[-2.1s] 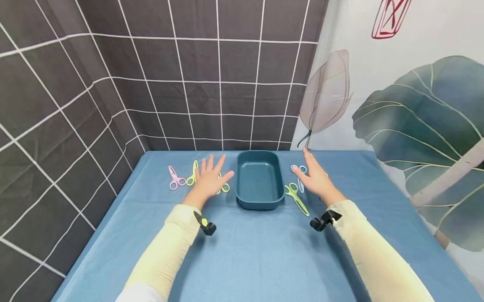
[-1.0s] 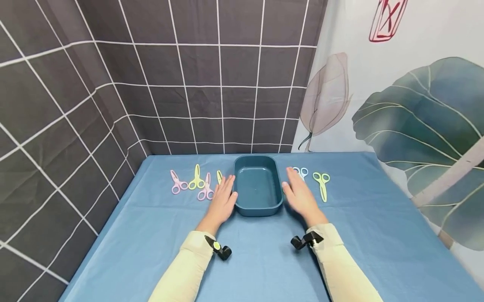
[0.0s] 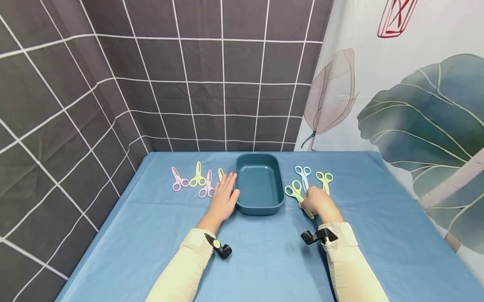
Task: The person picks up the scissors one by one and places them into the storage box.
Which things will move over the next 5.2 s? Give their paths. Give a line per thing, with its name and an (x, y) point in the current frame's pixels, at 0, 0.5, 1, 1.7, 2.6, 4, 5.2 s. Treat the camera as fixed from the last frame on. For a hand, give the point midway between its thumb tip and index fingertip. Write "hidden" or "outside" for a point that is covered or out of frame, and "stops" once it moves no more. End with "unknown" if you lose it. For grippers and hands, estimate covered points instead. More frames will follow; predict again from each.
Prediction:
green scissors: (299, 197) (297, 183) (268, 171) (248, 178) stops
right hand: (307, 207) (305, 193) (273, 181) (251, 184) (252, 184) (325, 174) (331, 188)

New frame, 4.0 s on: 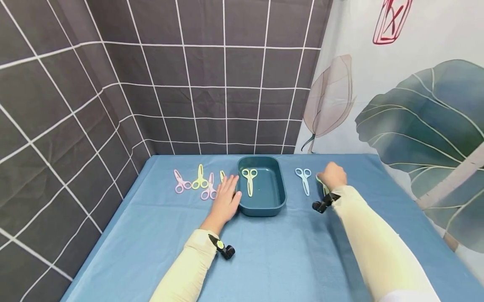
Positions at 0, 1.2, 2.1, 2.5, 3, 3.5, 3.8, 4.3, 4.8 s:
green scissors: (324, 186) (325, 185) (290, 163) (272, 167) (268, 176) stops
right hand: (325, 175) (331, 189) (296, 167) (277, 169) (271, 180) (270, 178) (269, 179) (268, 183) (266, 184)

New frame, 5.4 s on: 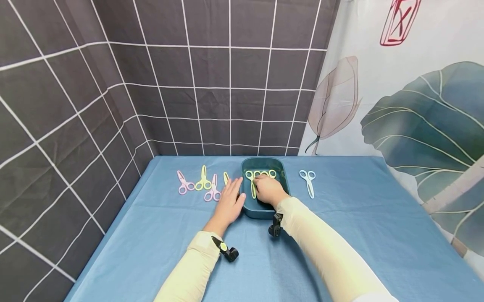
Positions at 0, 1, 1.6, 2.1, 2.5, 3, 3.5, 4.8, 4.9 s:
light blue scissors: (309, 182) (309, 182) (309, 181) (306, 177) (305, 171) (304, 162) (284, 165) (264, 197) (264, 197)
right hand: (257, 184) (282, 170) (317, 186) (317, 192) (316, 182) (313, 152) (289, 150) (267, 189) (266, 188)

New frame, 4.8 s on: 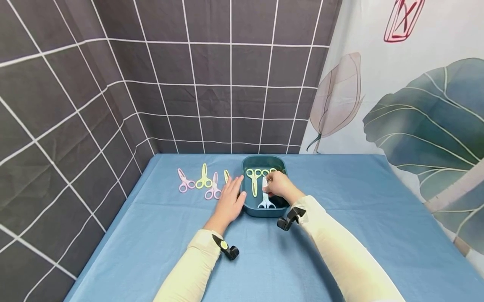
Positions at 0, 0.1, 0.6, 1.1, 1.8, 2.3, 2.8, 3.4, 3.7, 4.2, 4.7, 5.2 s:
right hand: (268, 188) (267, 187) (267, 194) (267, 191) (267, 187) (266, 186) (265, 174) (286, 176) (289, 180) stops

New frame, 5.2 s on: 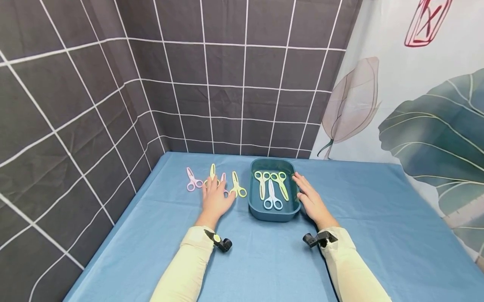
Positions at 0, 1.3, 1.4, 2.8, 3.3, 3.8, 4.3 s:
pink scissors: (223, 183) (223, 183) (223, 183) (225, 196) (225, 193) (234, 185) (247, 180)
left hand: (233, 187) (229, 188) (229, 188) (223, 198) (223, 198) (233, 187) (244, 181)

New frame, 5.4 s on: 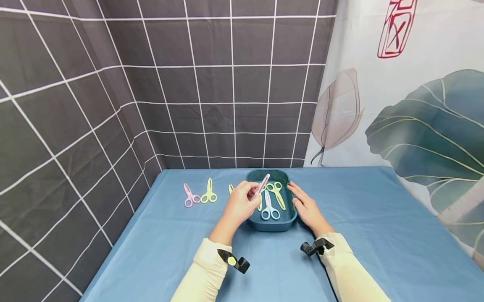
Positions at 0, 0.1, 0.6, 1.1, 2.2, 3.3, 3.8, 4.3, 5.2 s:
pink scissors: (261, 188) (261, 187) (259, 184) (261, 186) (262, 205) hidden (265, 209) stops
left hand: (262, 193) (261, 192) (263, 185) (263, 183) (263, 199) unknown

